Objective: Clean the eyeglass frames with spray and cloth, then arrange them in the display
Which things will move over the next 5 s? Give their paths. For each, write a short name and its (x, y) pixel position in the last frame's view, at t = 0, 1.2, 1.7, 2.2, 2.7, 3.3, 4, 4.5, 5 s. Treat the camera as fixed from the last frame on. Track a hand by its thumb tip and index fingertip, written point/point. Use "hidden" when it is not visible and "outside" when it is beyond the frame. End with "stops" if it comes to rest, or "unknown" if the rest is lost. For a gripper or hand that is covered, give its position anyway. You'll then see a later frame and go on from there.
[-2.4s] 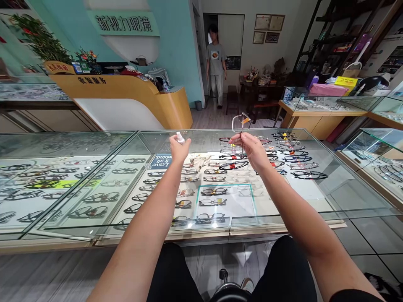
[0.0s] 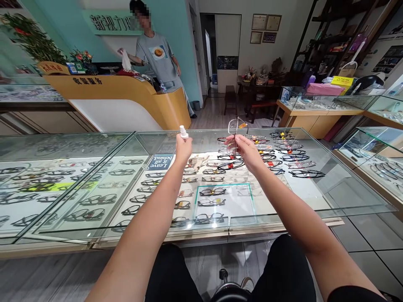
beige cleaning cloth: (196, 163) (199, 161) (207, 157) (204, 148) (216, 147) (225, 148) (228, 153) stops
left hand: (190, 139)/(188, 136) (199, 162)/(206, 155) (204, 150)/(204, 150) (208, 137)/(204, 140) (211, 127)/(210, 137) (225, 136)/(219, 140) (234, 145)/(225, 142) (227, 139)/(235, 149) (235, 148)/(236, 142)

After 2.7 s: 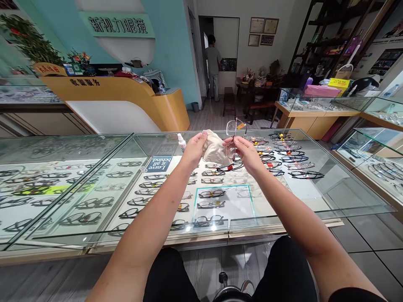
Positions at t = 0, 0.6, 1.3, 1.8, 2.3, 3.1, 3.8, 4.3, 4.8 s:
beige cleaning cloth: (215, 148) (225, 150) (228, 156) (225, 157) (225, 154) (226, 157) (233, 156) (233, 157) (230, 158)
left hand: (210, 129)/(210, 138) (224, 138)/(218, 142) (233, 147)/(224, 144) (227, 141)/(235, 150) (234, 149)/(235, 143) (233, 146)/(233, 146) (237, 152)/(238, 146) (230, 145)/(236, 148) (235, 148)/(235, 143)

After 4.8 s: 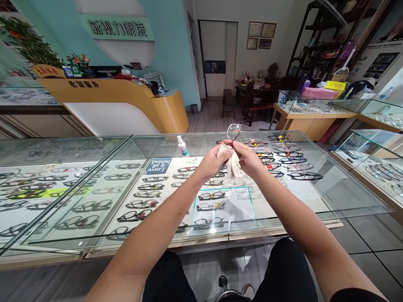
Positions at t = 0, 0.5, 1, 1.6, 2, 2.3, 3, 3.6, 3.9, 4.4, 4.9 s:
clear-rimmed eyeglasses with orange tag: (232, 139) (232, 139) (232, 139) (232, 139) (234, 137) (231, 141) (226, 147) stops
beige cleaning cloth: (230, 159) (229, 159) (226, 160) (230, 159) (233, 158) (221, 148) (219, 147) (217, 152) (221, 146) (217, 154) (219, 148)
left hand: (235, 150)/(235, 145) (232, 147)/(234, 145) (231, 146)/(233, 144) (235, 150)/(234, 149) (228, 143)/(234, 149) (213, 131)/(221, 140) (224, 143)/(224, 145) (219, 137)/(220, 149) (228, 147)/(223, 142) (221, 137)/(220, 148) (231, 149)/(221, 146)
right hand: (232, 143)/(224, 144) (231, 143)/(224, 144) (231, 144)/(222, 145) (231, 143)/(224, 143) (235, 139)/(227, 140) (234, 141)/(229, 147) (228, 148)/(225, 156) (224, 151)/(222, 159) (228, 147)/(225, 157) (225, 152)/(223, 163) (228, 150)/(226, 160)

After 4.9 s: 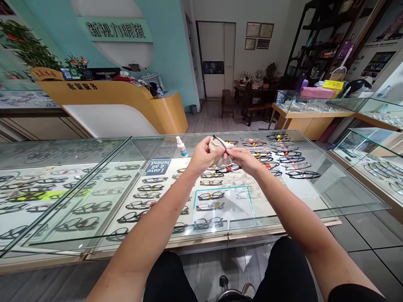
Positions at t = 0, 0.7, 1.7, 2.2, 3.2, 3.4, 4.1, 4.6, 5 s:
clear-rimmed eyeglasses with orange tag: (225, 148) (227, 147) (228, 141) (226, 144) (225, 146) (226, 144) (230, 139) (226, 147) (233, 149)
beige cleaning cloth: (217, 148) (214, 148) (192, 163) stops
left hand: (228, 148)/(219, 146) (207, 131)/(208, 142) (231, 150)/(224, 154) (230, 152)/(224, 152) (223, 154)/(220, 156) (225, 151)/(220, 152) (211, 139)/(208, 149) (234, 165)/(219, 130) (233, 158)/(224, 139)
right hand: (226, 150)/(224, 160) (229, 145)/(225, 154) (236, 138)/(234, 150) (231, 142)/(229, 152) (228, 144)/(226, 155) (230, 142)/(227, 153) (236, 137)/(233, 150) (231, 147)/(232, 161) (235, 147)/(238, 161)

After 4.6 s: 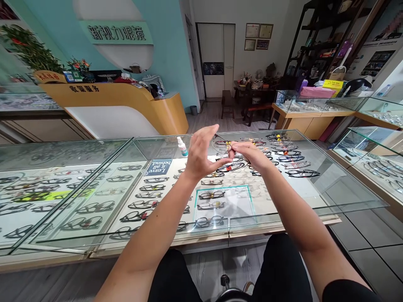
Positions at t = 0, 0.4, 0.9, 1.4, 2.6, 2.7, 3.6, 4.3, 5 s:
clear-rimmed eyeglasses with orange tag: (227, 146) (233, 148) (217, 85) (209, 86) (214, 77) (214, 78) (213, 74) (212, 74) (210, 74)
left hand: (234, 164)/(219, 130) (234, 157)/(224, 138) (213, 104)/(185, 78) (209, 101)/(178, 74) (204, 93)/(176, 62) (206, 95)/(176, 62) (198, 89)/(176, 65) (198, 87)/(176, 67) (201, 88)/(171, 65)
right hand: (231, 146)/(232, 160) (235, 146)/(239, 160) (254, 73)/(247, 58) (221, 102)/(235, 76) (237, 92)/(238, 72) (236, 92)/(237, 74) (243, 90)/(243, 58) (242, 91)/(242, 58) (241, 92)/(239, 62)

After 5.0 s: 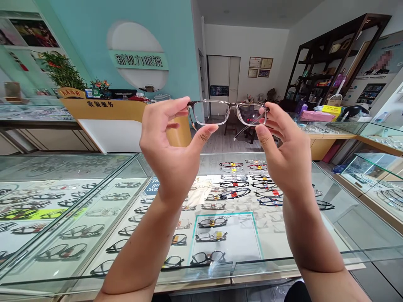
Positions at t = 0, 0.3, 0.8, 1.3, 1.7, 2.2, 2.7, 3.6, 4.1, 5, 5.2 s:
clear-rimmed eyeglasses with orange tag: (230, 112) (229, 109) (224, 111) (224, 112) (221, 111) (223, 116) (228, 117) (233, 121) (231, 122) (237, 142) (237, 141)
left hand: (221, 127)/(194, 105) (219, 124)/(189, 94) (219, 124)/(183, 95) (222, 125)/(182, 95) (215, 122)/(181, 92) (220, 138)/(175, 97) (223, 136)/(187, 100) (229, 137)/(193, 101) (229, 138)/(193, 99) (237, 152)/(228, 110) (237, 150)/(223, 107)
right hand: (259, 128)/(257, 101) (261, 126)/(266, 98) (257, 126)/(258, 101) (254, 126)/(258, 93) (258, 124)/(258, 95) (273, 117)/(266, 108) (271, 115)/(263, 113) (272, 111)/(261, 109) (264, 118)/(256, 111) (237, 141)/(236, 146) (239, 141)/(238, 146)

